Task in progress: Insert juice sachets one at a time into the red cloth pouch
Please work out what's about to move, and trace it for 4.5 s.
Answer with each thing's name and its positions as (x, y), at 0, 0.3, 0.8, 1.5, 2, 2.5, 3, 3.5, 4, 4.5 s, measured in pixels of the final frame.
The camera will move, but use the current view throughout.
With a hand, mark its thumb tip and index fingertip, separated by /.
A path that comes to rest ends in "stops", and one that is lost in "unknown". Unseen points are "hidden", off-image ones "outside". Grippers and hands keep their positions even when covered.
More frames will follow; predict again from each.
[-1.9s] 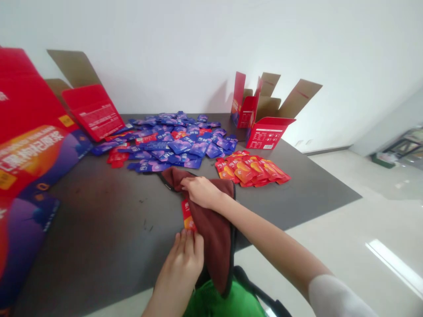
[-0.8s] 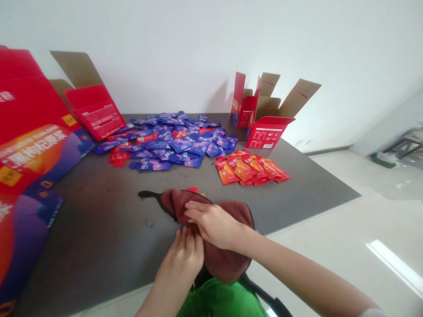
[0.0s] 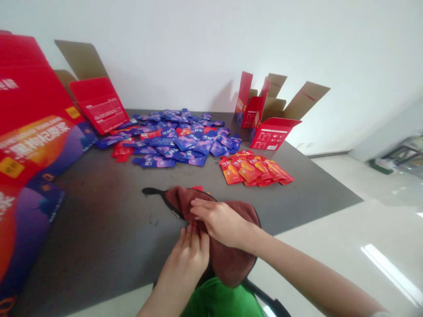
reddish-brown cloth with black trim: (221, 231) (219, 226) (219, 222) (216, 218) (217, 227) (212, 212) (217, 221) (216, 217) (216, 216) (366, 228)
red-orange juice sachet: (196, 209) (195, 216) (196, 212) (194, 214) (196, 211) (195, 214) (195, 216) (198, 214) (195, 214) (206, 154)
left hand: (192, 246)/(201, 229) (194, 248)/(201, 232) (190, 245)/(201, 231) (195, 246)/(202, 233) (194, 248)/(201, 231) (192, 244)/(201, 232) (196, 245)/(202, 233) (196, 245)/(203, 232) (191, 243)/(204, 231) (227, 183)/(223, 174)
right hand: (202, 218)/(189, 215) (194, 206)/(185, 205) (199, 188)/(189, 186) (192, 191)/(184, 192) (196, 218)/(186, 215) (193, 180)/(185, 181) (192, 205)/(183, 204) (197, 191)/(184, 186) (193, 193)/(185, 193) (419, 232)/(419, 213)

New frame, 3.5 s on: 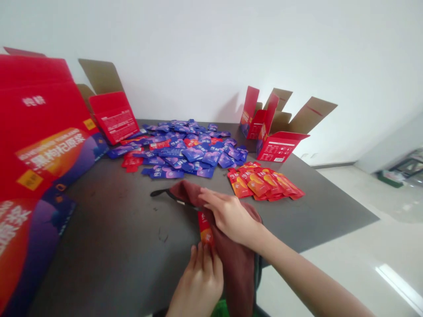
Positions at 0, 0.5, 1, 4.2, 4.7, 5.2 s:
reddish-brown cloth with black trim: (228, 236) (226, 233) (393, 256) hidden hidden (334, 243)
red-orange juice sachet: (206, 230) (203, 230) (221, 171) (300, 187) stops
red-orange juice sachet: (192, 142) (192, 142) hidden (195, 144) (194, 122) hidden
left hand: (206, 267)/(212, 251) (201, 265)/(213, 250) (246, 205)/(240, 194) (197, 147)/(195, 143) (200, 112)/(189, 111) unknown
right hand: (208, 207)/(194, 201) (201, 208)/(193, 207) outside unknown

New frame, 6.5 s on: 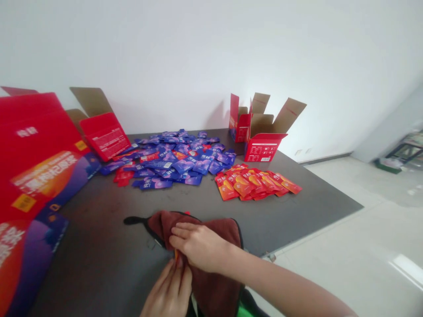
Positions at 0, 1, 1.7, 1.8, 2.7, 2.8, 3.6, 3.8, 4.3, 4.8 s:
reddish-brown cloth with black trim: (208, 255) (207, 250) (209, 260) (208, 254) (211, 250) (210, 245) (209, 249) (206, 238) (208, 248) (203, 232)
red-orange juice sachet: (180, 247) (179, 244) (187, 232) (186, 233) (185, 238) (185, 239) (183, 237) (182, 236) (182, 237) (182, 234)
left hand: (170, 291)/(187, 269) (179, 282)/(188, 260) (174, 275)/(189, 261) (174, 274)/(190, 259) (174, 277)/(191, 255) (175, 275)/(192, 255) (175, 273)/(190, 253) (174, 270)/(191, 253) stops
right hand: (176, 251)/(172, 244) (182, 245)/(172, 241) (188, 243)/(176, 241) (185, 246)/(176, 244) (188, 239)/(178, 236) (187, 226)/(177, 224) (184, 242)/(177, 237) (184, 214)/(174, 213) (186, 239)/(176, 236) (186, 201)/(175, 201)

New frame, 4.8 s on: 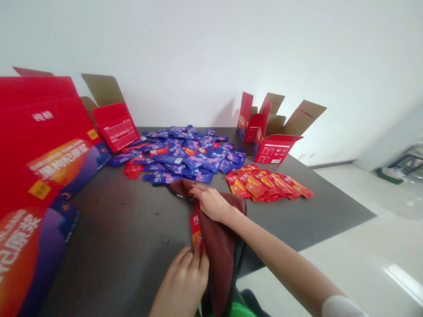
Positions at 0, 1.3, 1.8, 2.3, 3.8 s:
reddish-brown cloth with black trim: (218, 231) (225, 244) (228, 245) (223, 237) (377, 295)
red-orange juice sachet: (197, 231) (199, 235) (200, 233) (198, 233) (244, 161)
left hand: (190, 266)/(205, 251) (190, 271)/(206, 250) (191, 269)/(204, 254) (193, 266)/(207, 252) (249, 185)/(241, 174)
right hand: (201, 198)/(189, 197) (200, 233)/(191, 227) (209, 219)/(193, 212) (198, 214)/(189, 210) outside/(417, 281)

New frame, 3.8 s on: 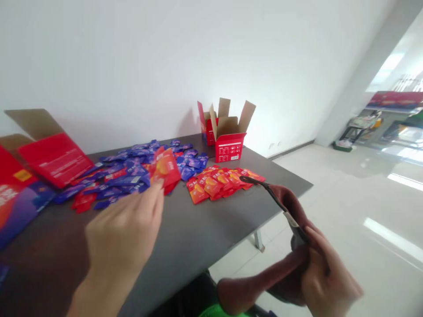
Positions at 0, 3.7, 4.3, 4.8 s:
reddish-brown cloth with black trim: (286, 251) hidden (208, 212) (182, 246)
red-orange juice sachet: hidden (152, 161) (154, 192) (157, 245)
left hand: (168, 192)/(169, 183) (155, 165)/(151, 164) unknown

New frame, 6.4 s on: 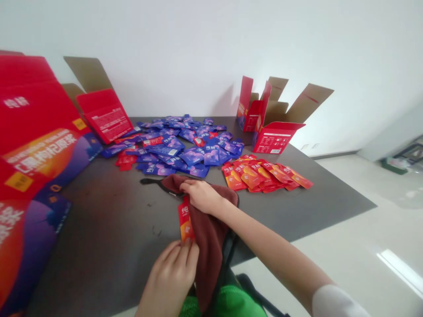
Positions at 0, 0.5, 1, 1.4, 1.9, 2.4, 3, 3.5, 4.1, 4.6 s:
reddish-brown cloth with black trim: (210, 225) (218, 243) (212, 227) (219, 245) (213, 231) (218, 240) (222, 246) (215, 225) (221, 236) (223, 233)
red-orange juice sachet: (187, 221) (193, 220) (190, 218) (196, 216) (190, 218) (192, 222) (195, 219) (195, 219) (198, 220) (199, 220)
left hand: (182, 259)/(197, 250) (182, 258)/(198, 247) (182, 254)/(198, 248) (182, 255)/(199, 244) (174, 258)/(191, 240) (182, 261)/(195, 245) (186, 259)/(199, 251) (189, 253)/(203, 245) (189, 254)/(205, 245) (189, 250)/(203, 246)
right hand: (191, 193)/(182, 194) (192, 235)/(186, 231) (201, 188)/(187, 184) (196, 235)/(187, 230) (201, 197)/(189, 194) (193, 225)/(184, 222) (203, 227)/(189, 224) (196, 195)/(185, 194) (198, 222)/(189, 220) (205, 204)/(189, 201)

